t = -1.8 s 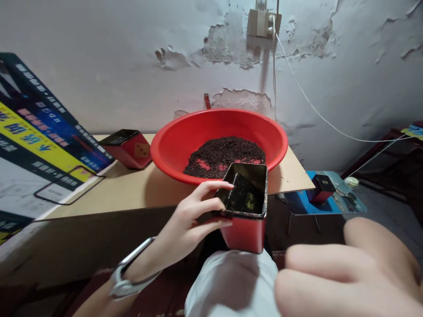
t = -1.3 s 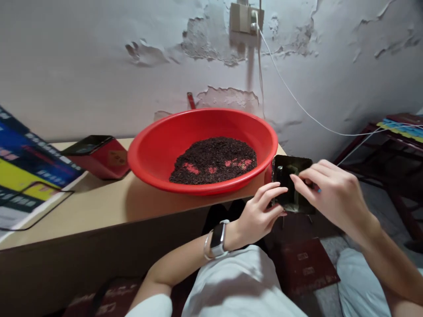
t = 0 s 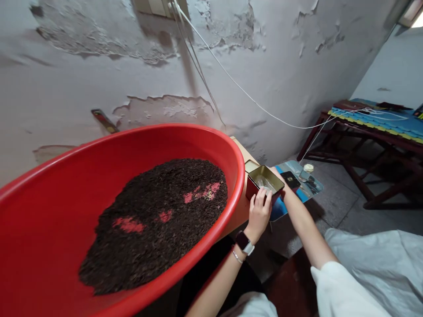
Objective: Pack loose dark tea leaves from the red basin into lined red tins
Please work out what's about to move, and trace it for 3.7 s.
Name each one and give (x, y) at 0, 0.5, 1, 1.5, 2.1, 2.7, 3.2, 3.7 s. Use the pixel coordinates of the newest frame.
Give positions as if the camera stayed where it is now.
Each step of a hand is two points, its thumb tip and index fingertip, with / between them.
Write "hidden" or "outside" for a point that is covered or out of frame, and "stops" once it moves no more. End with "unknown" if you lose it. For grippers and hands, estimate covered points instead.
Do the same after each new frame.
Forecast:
clear plastic liner bag: (264, 182) (266, 177) (266, 172) (268, 180) (272, 180) (270, 177) (268, 172) (268, 172)
left hand: (267, 202)/(271, 192) (288, 190)/(287, 190) (282, 190)/(282, 179) (264, 184)/(264, 184) (269, 193)/(266, 184) (260, 178)/(252, 169) (251, 169)/(255, 170) unknown

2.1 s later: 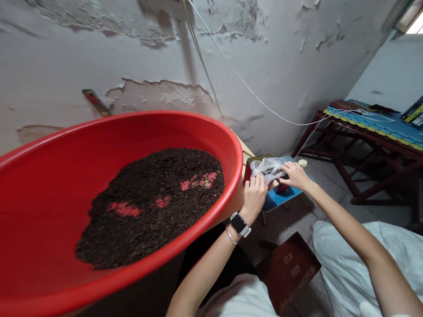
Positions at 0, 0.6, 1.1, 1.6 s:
left hand: (265, 181)/(262, 173) (256, 167)/(249, 159) (248, 159)/(252, 160) unknown
right hand: (280, 175)/(280, 172) (274, 159)/(272, 158) (268, 150)/(271, 153) (276, 155)/(276, 153)

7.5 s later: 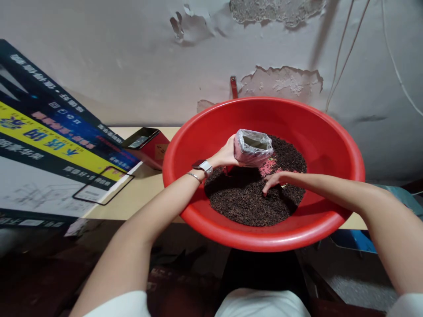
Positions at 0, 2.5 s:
right hand: (265, 197)/(258, 186) (247, 198)/(237, 188)

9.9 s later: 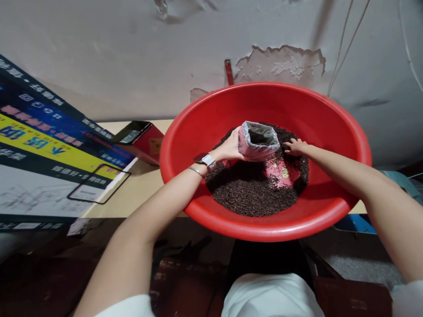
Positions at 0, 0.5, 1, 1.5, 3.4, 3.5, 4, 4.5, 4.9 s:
handful of dark tea leaves: hidden hidden hidden hidden hidden (263, 201) (248, 189) (263, 133) (259, 136)
left hand: (250, 162)/(246, 125) (253, 161)/(251, 127) (254, 162)/(253, 126) (253, 161)/(252, 126) (252, 160)/(250, 126) (252, 161)/(250, 126) (254, 160)/(254, 126) unknown
right hand: (283, 152)/(283, 145) (247, 180)/(249, 171) (251, 194)/(244, 183) unknown

